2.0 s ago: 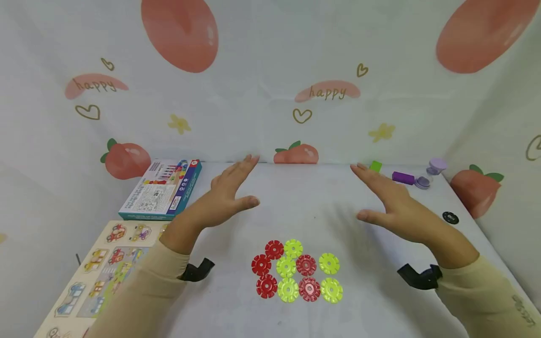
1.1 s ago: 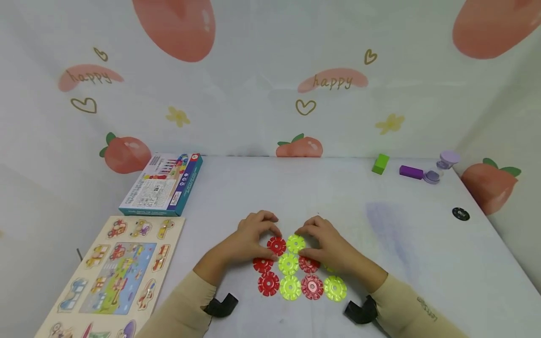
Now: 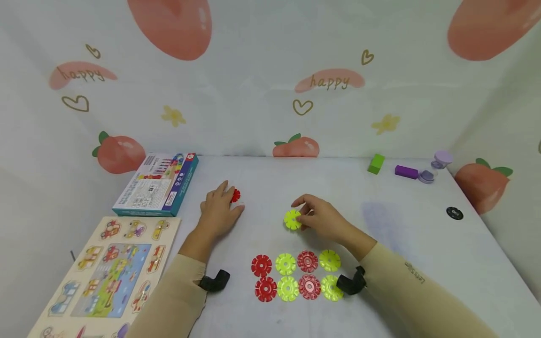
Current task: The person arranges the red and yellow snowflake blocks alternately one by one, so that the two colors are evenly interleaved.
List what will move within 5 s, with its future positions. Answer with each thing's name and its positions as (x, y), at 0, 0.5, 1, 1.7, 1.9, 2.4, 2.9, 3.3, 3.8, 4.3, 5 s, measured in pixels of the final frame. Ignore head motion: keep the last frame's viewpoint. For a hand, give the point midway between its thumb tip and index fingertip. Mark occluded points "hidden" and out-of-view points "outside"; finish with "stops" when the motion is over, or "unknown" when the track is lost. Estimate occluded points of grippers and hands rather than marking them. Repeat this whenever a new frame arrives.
yellow snowflake block: (292, 220) (275, 196) (257, 191) (246, 193) stops
red snowflake block: (307, 262) (307, 262) (307, 262) (307, 262) (307, 262) (307, 262) (307, 262) (312, 261) (299, 219) (282, 202) (262, 188)
right hand: (292, 214) (278, 205) (258, 205) (244, 210) (243, 210) (267, 197) (306, 250) (303, 265) (293, 219) (281, 208) (258, 205)

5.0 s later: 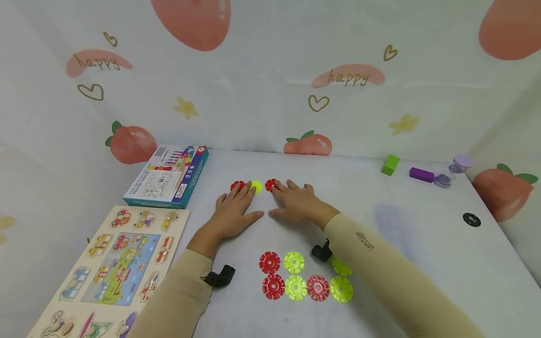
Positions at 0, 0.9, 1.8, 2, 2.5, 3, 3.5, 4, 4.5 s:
yellow snowflake block: (341, 265) (341, 265) (341, 265) (341, 265) (345, 261) (314, 203) (300, 195) (288, 185) (286, 185)

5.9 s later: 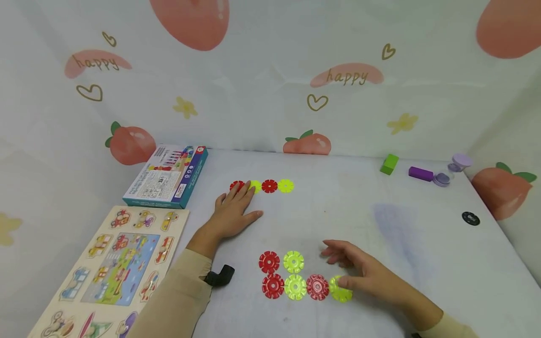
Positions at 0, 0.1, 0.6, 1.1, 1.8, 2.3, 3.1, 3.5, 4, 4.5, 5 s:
red snowflake block: (317, 286) (317, 286) (320, 279) (320, 202) (310, 190) (302, 185) stops
yellow snowflake block: (341, 288) (341, 288) (341, 288) (341, 288) (341, 288) (341, 288) (341, 288) (341, 288) (341, 289) (340, 253) (328, 190)
right hand: (327, 262) (322, 276) (322, 276) (325, 200) (308, 204) (299, 200) (301, 195) (330, 206) (340, 283) (343, 248) (333, 190)

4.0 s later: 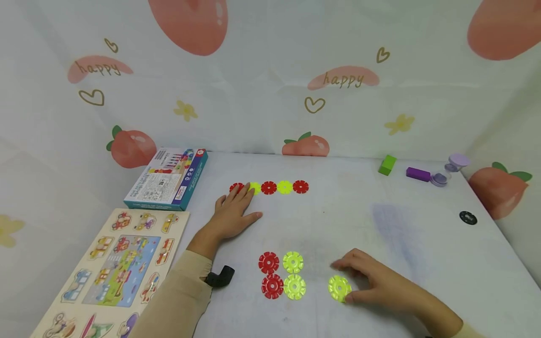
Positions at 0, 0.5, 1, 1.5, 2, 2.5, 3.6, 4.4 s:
yellow snowflake block: (340, 288) (339, 253) (326, 191) (321, 188) (316, 185) stops
red snowflake block: (268, 263) (268, 263) (268, 263) (268, 263) (268, 263) (268, 263) (268, 264) (281, 233)
right hand: (338, 282) (341, 248) (331, 191) (320, 199) (313, 198) (312, 196) (266, 264) (279, 228)

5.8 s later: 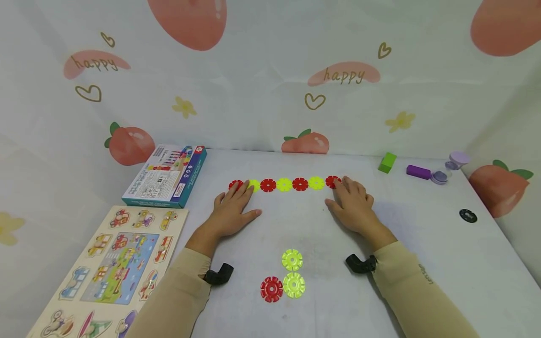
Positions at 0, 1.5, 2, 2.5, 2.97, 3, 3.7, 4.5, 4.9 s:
yellow snowflake block: (292, 260) (292, 260) (292, 263) (297, 259) (337, 195) (342, 193) (348, 180) stops
right hand: (329, 192) (291, 256) (293, 264) (295, 259) (340, 193) (344, 190) (346, 191) (344, 194) (328, 200)

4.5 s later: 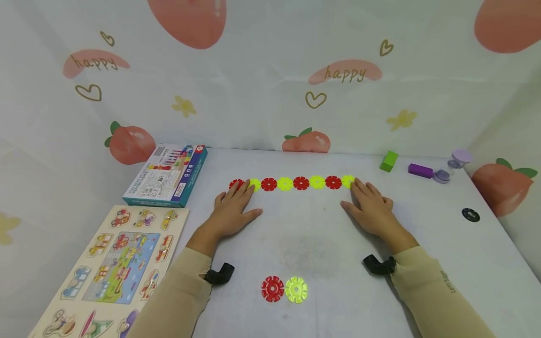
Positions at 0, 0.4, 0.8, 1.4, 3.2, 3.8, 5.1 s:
red snowflake block: (272, 288) (272, 288) (272, 288) (283, 270) (366, 181) stops
yellow snowflake block: (297, 290) (297, 290) (297, 290) (297, 290) (297, 290) (297, 290) (377, 195)
right hand: (346, 193) (330, 200) (272, 282) (282, 267) (361, 193) (350, 197) (377, 190)

